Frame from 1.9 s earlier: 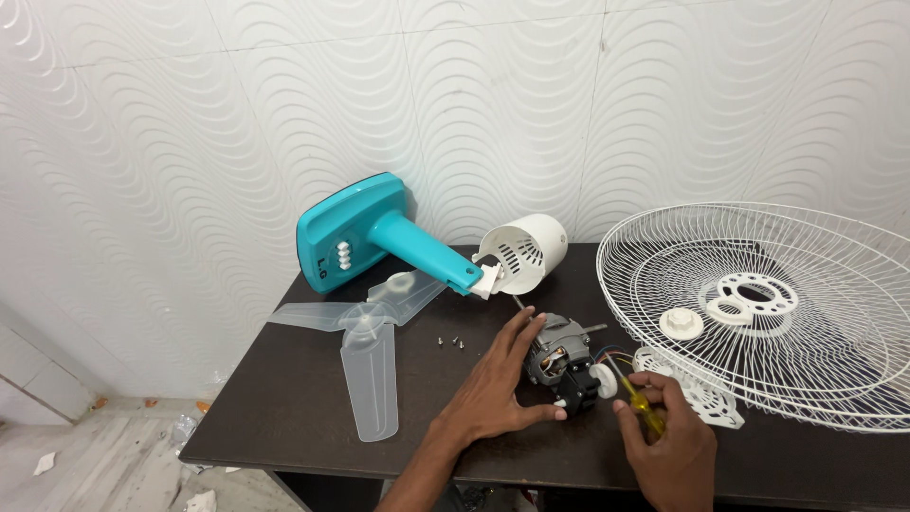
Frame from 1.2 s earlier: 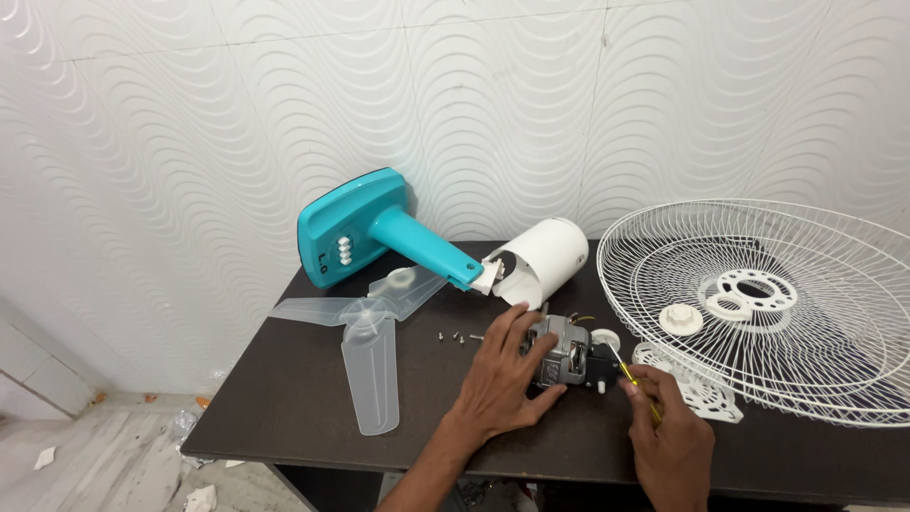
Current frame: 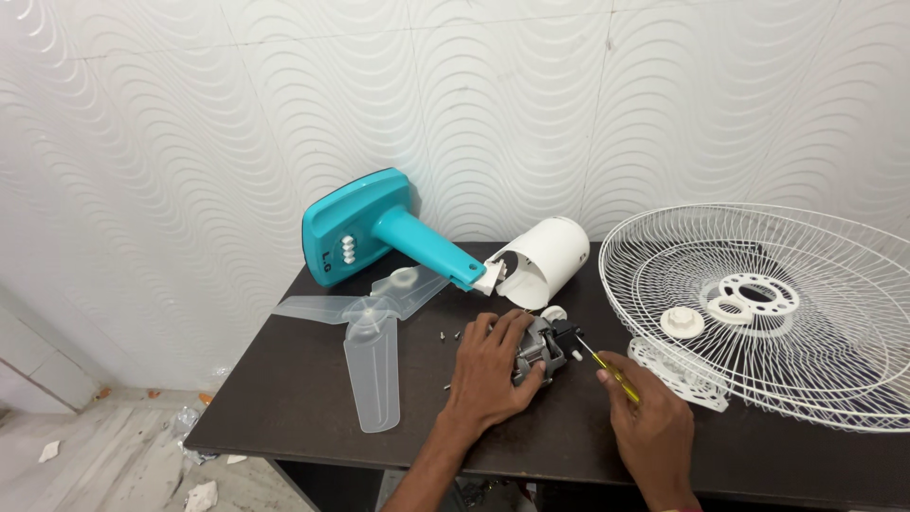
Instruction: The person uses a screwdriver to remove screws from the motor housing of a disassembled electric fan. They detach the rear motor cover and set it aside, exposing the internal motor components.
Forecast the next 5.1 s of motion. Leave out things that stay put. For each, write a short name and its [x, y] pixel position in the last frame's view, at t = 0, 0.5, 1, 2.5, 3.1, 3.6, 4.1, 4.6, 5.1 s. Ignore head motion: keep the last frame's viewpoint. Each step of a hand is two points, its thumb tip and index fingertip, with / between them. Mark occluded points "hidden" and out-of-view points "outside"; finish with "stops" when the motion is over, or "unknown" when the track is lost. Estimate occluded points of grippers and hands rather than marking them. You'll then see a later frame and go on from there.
yellow-handled screwdriver: [609, 370] [612, 371] [639, 399] [620, 384] [620, 381] [623, 374] [625, 363] [622, 369] [615, 368]
left hand: [539, 368]/[526, 317] [546, 371]/[536, 319] [566, 352]/[561, 322] [568, 346]/[562, 318] [567, 346]/[561, 318] [566, 346]/[564, 317] [568, 345]/[572, 319] [569, 351]/[575, 328] [573, 344]/[574, 326]
right hand: [603, 372]/[606, 356] [611, 376]/[616, 365] [625, 386]/[636, 379] [618, 395]/[623, 378] [622, 386]/[632, 390] [624, 388]/[620, 380] [626, 362]/[642, 355] [619, 376]/[632, 370] [619, 385]/[615, 380]

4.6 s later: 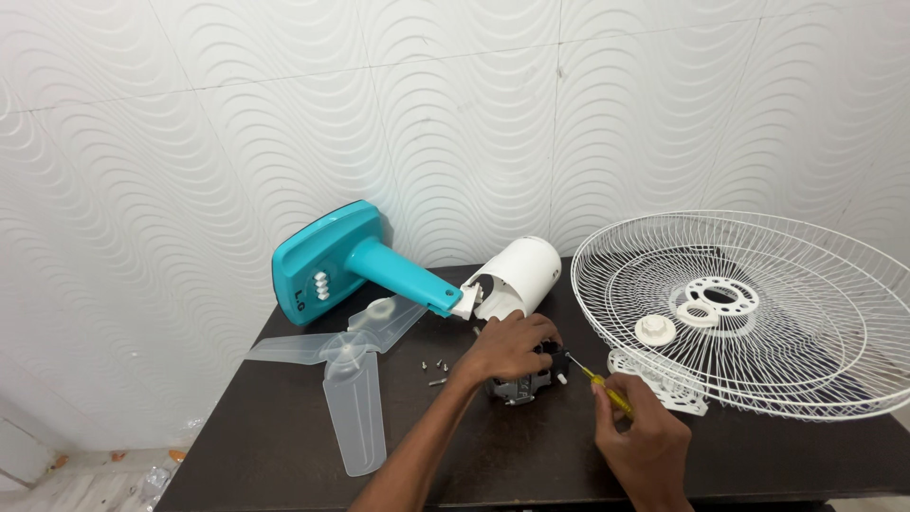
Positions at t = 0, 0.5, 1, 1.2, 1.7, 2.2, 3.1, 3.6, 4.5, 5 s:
left hand: [548, 367]/[552, 344] [551, 360]/[551, 342] [549, 354]/[546, 335] [549, 356]/[547, 337] [550, 356]/[547, 338] [548, 356]/[547, 335] [549, 353]/[561, 336] [545, 353]/[568, 329] [545, 353]/[543, 332] [546, 352]/[541, 330]
right hand: [597, 389]/[609, 383] [598, 399]/[593, 394] [601, 382]/[607, 380] [607, 391]/[599, 386] [604, 386]/[611, 372] [588, 387]/[607, 360] [601, 381]/[612, 374] [600, 387]/[596, 378] [601, 386]/[601, 379] [600, 378]/[606, 368]

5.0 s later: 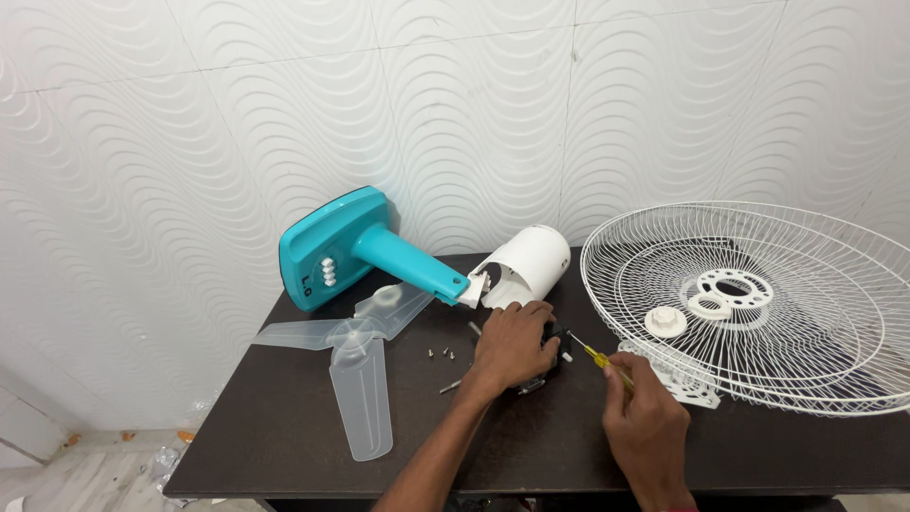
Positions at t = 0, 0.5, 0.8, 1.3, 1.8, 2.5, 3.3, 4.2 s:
yellow-handled screwdriver: [601, 361] [604, 362] [605, 367] [598, 371] [603, 375] [608, 367] [596, 379] [589, 383]
left hand: [554, 344]/[549, 322] [558, 350]/[551, 326] [558, 376]/[554, 331] [554, 382]/[552, 328] [557, 383]/[555, 327] [555, 344]/[547, 322] [553, 341]/[529, 302] [554, 342]/[527, 323]
right hand: [610, 371]/[616, 361] [605, 375]/[625, 359] [615, 377]/[620, 369] [608, 392]/[593, 372] [603, 382]/[610, 373] [611, 374]/[621, 372] [603, 382]/[603, 379] [597, 390]/[598, 377]

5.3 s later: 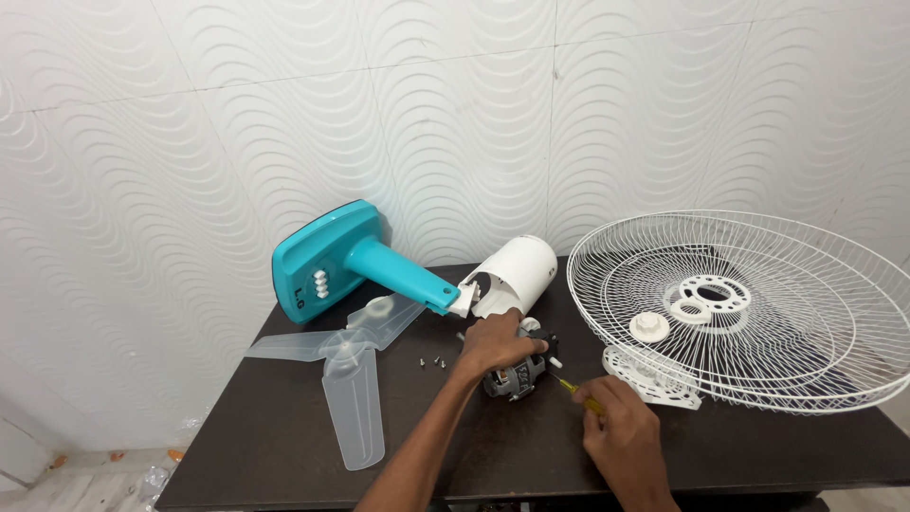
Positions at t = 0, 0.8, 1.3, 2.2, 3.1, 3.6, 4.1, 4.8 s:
grey and black fan motor: [515, 363] [512, 361] [511, 362] [510, 362] [507, 357] [499, 344] stops
yellow-handled screwdriver: [574, 391] [575, 386] [573, 388] [573, 384] [569, 374] [557, 361] [552, 365] [557, 370]
left hand: [543, 350]/[515, 328] [530, 364]/[508, 327] [531, 365]/[507, 328] [531, 360]/[505, 330] [527, 357]/[504, 327] [517, 343]/[496, 318] [512, 345]/[495, 315] [514, 338]/[496, 311]
right hand: [589, 407]/[584, 393] [578, 396]/[582, 385] [577, 388]/[584, 389] [570, 388]/[577, 381] [575, 378]/[569, 374] [544, 366]/[550, 357] [557, 357]/[565, 359] [564, 377]/[559, 373]

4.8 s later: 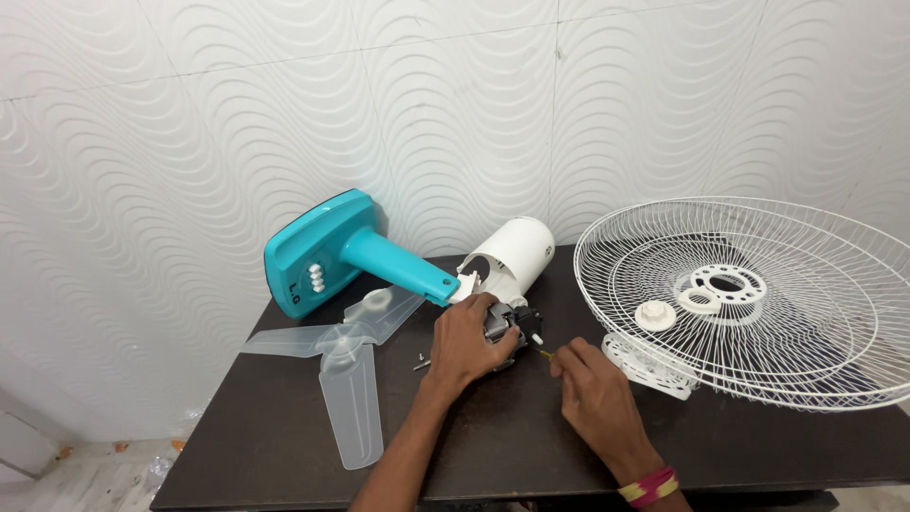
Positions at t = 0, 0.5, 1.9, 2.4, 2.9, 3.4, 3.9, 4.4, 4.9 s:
left hand: [515, 330]/[496, 302] [517, 355]/[503, 300] stops
right hand: [566, 370]/[561, 366] [555, 366]/[564, 358] [558, 377]/[560, 361] [554, 356]/[557, 358] [563, 366]/[557, 361] [553, 360]/[559, 355] [555, 373]/[554, 359] [544, 364]/[549, 349] [531, 353]/[545, 352]

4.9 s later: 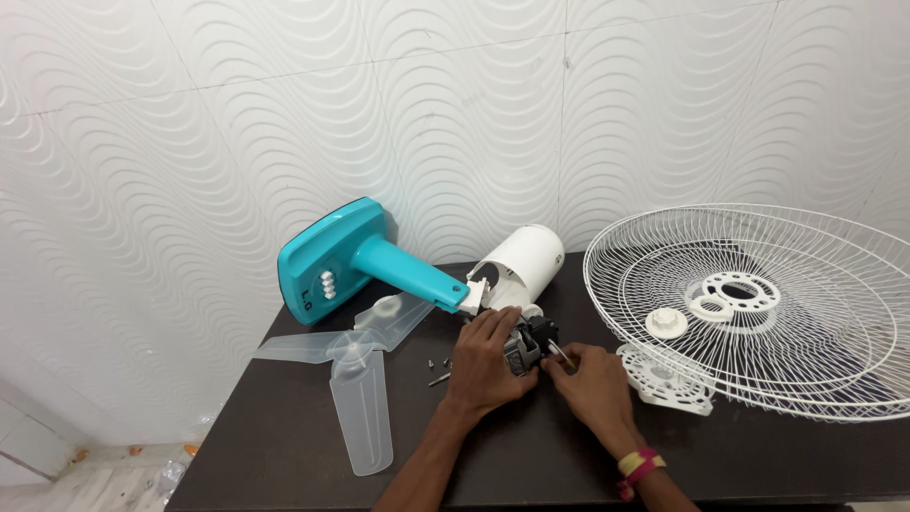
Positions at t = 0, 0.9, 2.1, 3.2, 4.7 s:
right hand: [545, 362]/[558, 361] [545, 355]/[558, 365] [547, 355]/[560, 363] [548, 355]/[560, 359] [568, 380]/[566, 367]

